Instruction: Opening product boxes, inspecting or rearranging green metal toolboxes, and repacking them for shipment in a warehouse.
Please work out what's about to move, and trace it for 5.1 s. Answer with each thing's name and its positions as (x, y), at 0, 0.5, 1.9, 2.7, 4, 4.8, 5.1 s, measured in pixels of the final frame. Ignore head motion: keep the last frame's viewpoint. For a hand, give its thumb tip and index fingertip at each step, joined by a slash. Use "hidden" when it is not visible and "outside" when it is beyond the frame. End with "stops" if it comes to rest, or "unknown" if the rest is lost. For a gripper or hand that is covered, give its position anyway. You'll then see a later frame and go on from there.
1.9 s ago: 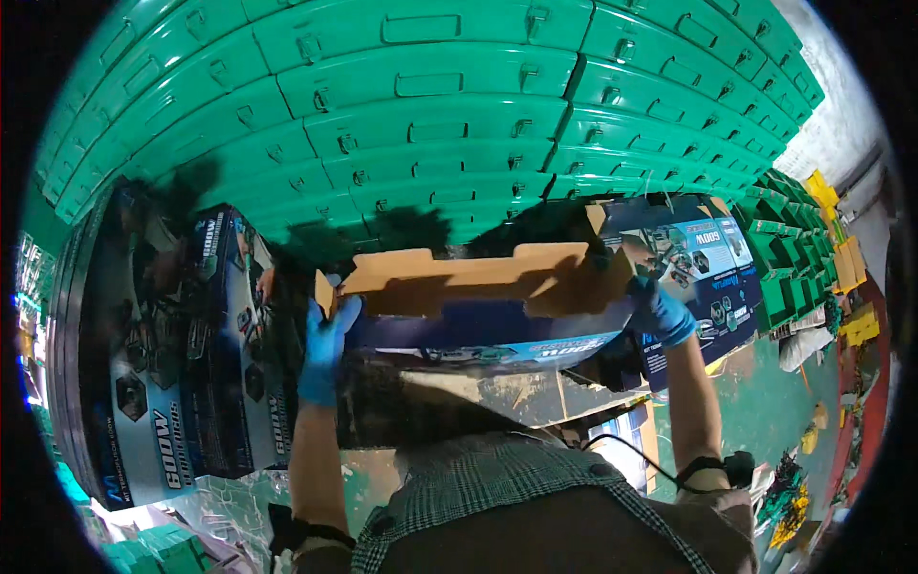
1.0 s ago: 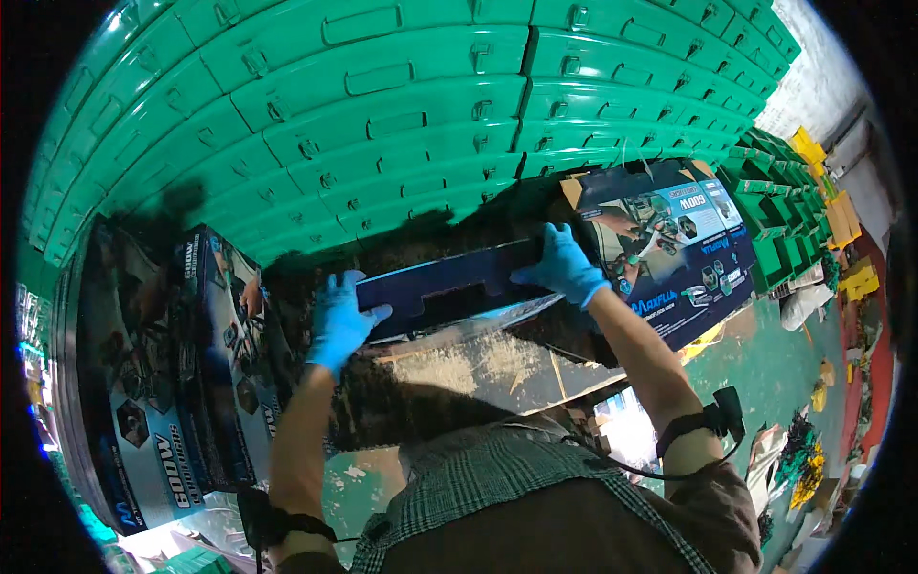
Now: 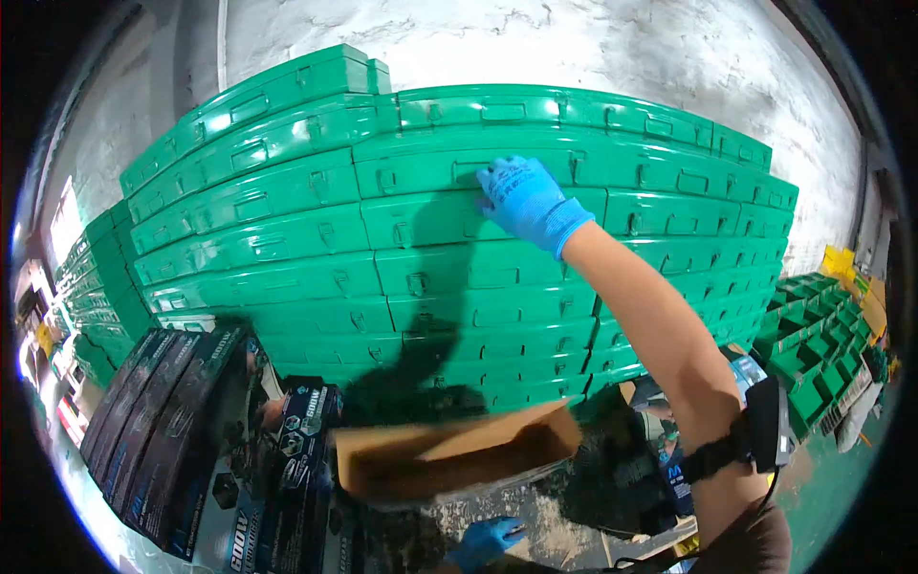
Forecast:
navy Maxflu product box: (456, 459) (477, 455) (487, 483) (490, 483) (493, 485) (333, 489) (243, 490)
green metal toolbox: (480, 164) (491, 222) hidden hidden hidden hidden hidden
left hand: (518, 537)/(518, 518) (488, 489)/(496, 463) (414, 490)/(406, 460) (437, 501)/(435, 469) (475, 500)/(471, 469) outside outside
right hand: (475, 200)/(482, 175) (535, 190)/(534, 182) (571, 470)/(570, 456) (539, 507)/(536, 477) (502, 497)/(496, 469) (430, 489)/(337, 423) (287, 457)/(240, 421)

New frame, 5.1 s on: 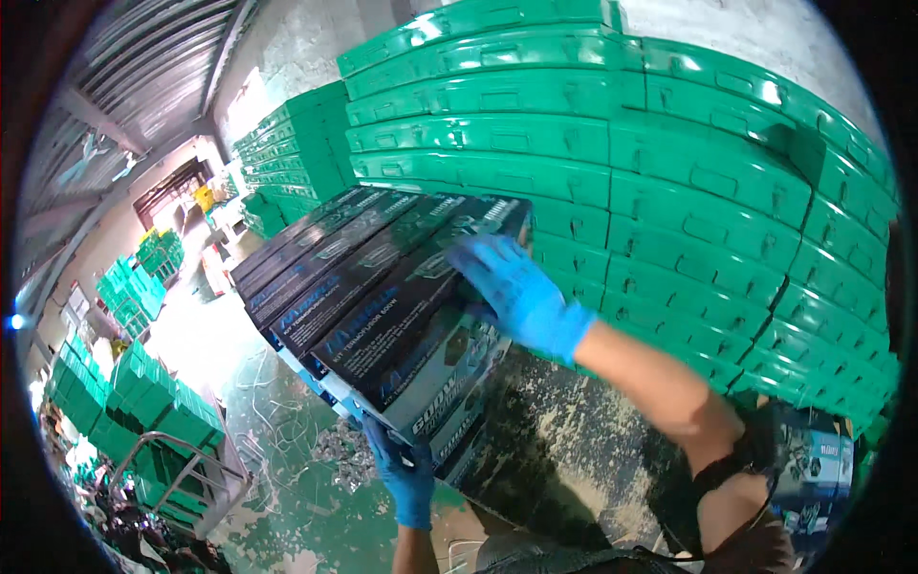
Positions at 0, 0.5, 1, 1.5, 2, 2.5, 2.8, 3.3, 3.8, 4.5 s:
navy Maxflu product box: (430, 323) (515, 316) stops
navy Maxflu product box: (810, 474) (810, 474) (810, 474) hidden hidden (789, 477) (784, 420) (723, 425) (570, 463) (678, 484)
left hand: (422, 440)/(381, 417) (534, 513)/(541, 501) (706, 498)/(707, 510) (732, 507)/(735, 517) (758, 446)/(771, 453) (704, 410)/(707, 416) (640, 396)/(644, 385) (710, 470)/(745, 430) (582, 437)/(578, 423) outside
right hand: (489, 308)/(465, 260) (740, 463)/(758, 445) (738, 494)/(764, 483) (769, 505)/(787, 489) (767, 512)/(777, 498) (822, 450)/(839, 449) (838, 416)/(838, 409) (675, 494)/(689, 436) (785, 531)/(806, 508) unknown

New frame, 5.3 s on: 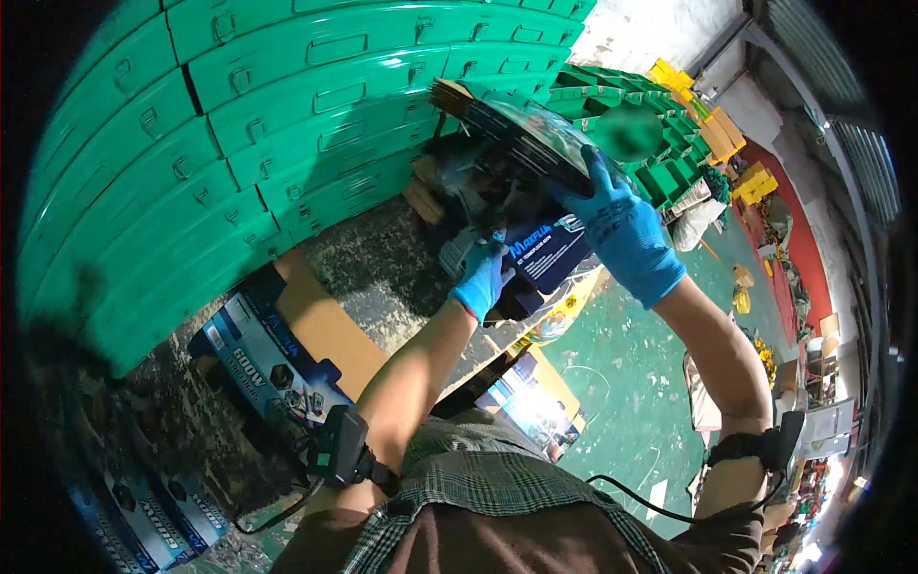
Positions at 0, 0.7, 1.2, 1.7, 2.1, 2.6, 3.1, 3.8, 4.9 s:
bundle of flattened product boxes: (524, 143) (524, 178) (517, 194) (527, 194) (464, 122) (312, 340) (309, 393) (345, 368) (345, 368)
white plastic strapping: hidden hidden hidden hidden hidden (466, 201) (466, 201) (586, 171) (500, 60)
left hand: (503, 244)/(502, 240) (523, 223)/(527, 204) (492, 271)/(511, 261) (473, 333)/(506, 306) (395, 276)/(422, 268) (189, 456)/(192, 445) (209, 468)/(186, 471) (459, 243)/(433, 193) outside
right hand: (581, 208)/(557, 201) (567, 239)/(547, 227) (525, 287)/(505, 237) (591, 234)/(572, 179) (590, 73)/outside (450, 293)/(427, 250) (418, 345)/(415, 308) (627, 181)/(601, 180) (845, 230)/(838, 225)

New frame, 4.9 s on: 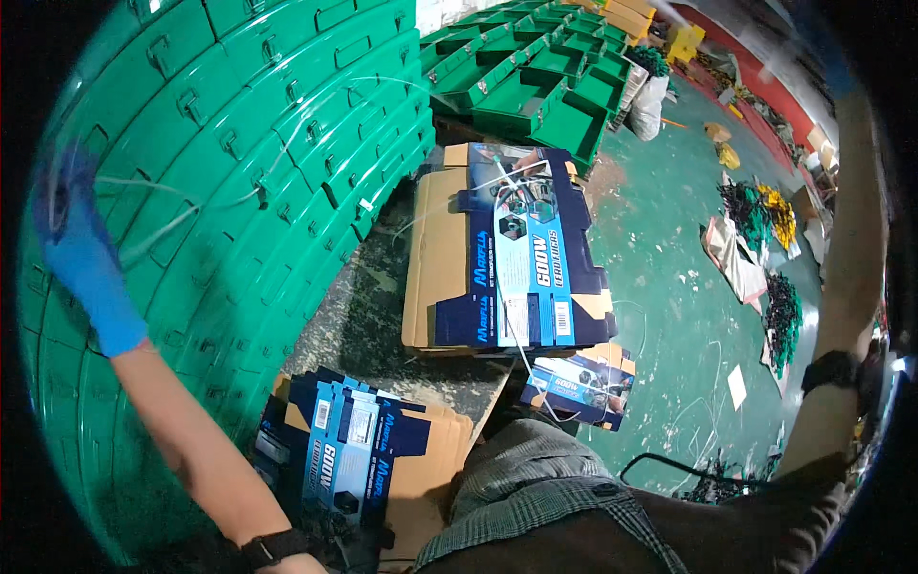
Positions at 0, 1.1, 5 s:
large bundle of flattened product boxes: (505, 251) (505, 251) (547, 290)
white plastic strapping: (265, 179) (360, 226) (185, 238)
left hand: (94, 180)/(76, 157) (304, 309)/(305, 302) (112, 207)/(109, 206)
right hand: (817, 79)/(805, 73) (467, 299)/(475, 283) (603, 344)/(582, 339)

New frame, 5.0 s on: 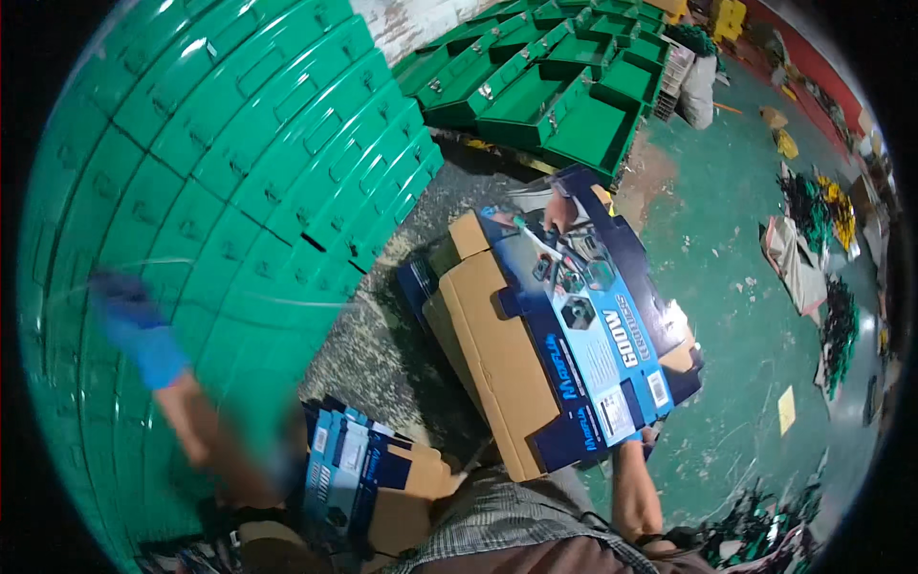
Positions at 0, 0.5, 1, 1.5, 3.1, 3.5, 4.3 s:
bundle of flattened product boxes: (366, 481) (366, 481) (366, 481) (366, 481) (366, 481) (366, 481) (358, 513)
large bundle of flattened product boxes: (571, 323) (577, 326) (552, 336) (531, 334) (475, 274) (452, 287) (419, 320)
white plastic strapping: (201, 287) (720, 184) hidden hidden hidden hidden outside
left hand: (131, 276)/(129, 273) (610, 212)/(596, 189) (407, 253)/(410, 260) (430, 403)/(437, 393) (414, 338)/(431, 336) (356, 475)/(352, 469) (332, 561)/(342, 547)
right hand: (634, 382)/(612, 374) (642, 381)/(622, 373) (649, 377)/(629, 372) (622, 232)/(607, 239) (538, 252)/(546, 222) (447, 263)/(433, 240) (395, 423)/(403, 418)

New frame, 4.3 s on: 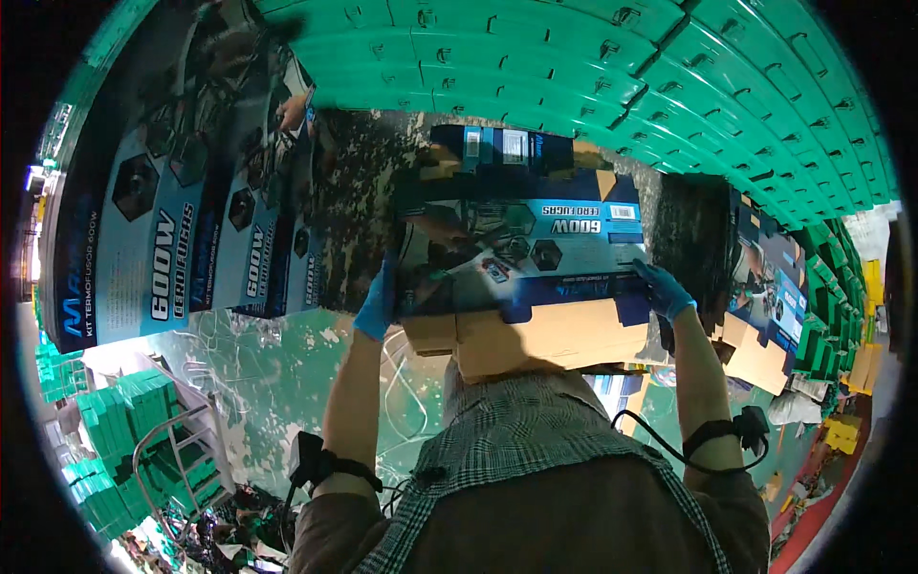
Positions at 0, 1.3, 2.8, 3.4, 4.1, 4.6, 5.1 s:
navy Maxflu product box: (502, 148) (502, 148) (544, 195) (531, 262) (506, 248) (511, 250) (515, 187)
bundle of flattened product boxes: (519, 265) (786, 312) (793, 298) stops
left hand: (401, 254)/(422, 253) (767, 281)/(759, 277) (419, 178)/(383, 115) (401, 203)/(388, 175) (342, 277)/(319, 243) (367, 236)/(345, 208) (428, 166)/(396, 123)
right hand: (638, 273)/(632, 274) (824, 334)/(828, 318) (710, 183)/(733, 155) (726, 262)/(705, 226) (672, 187)/(654, 177) (665, 244)/(671, 214) (651, 190)/(644, 157)

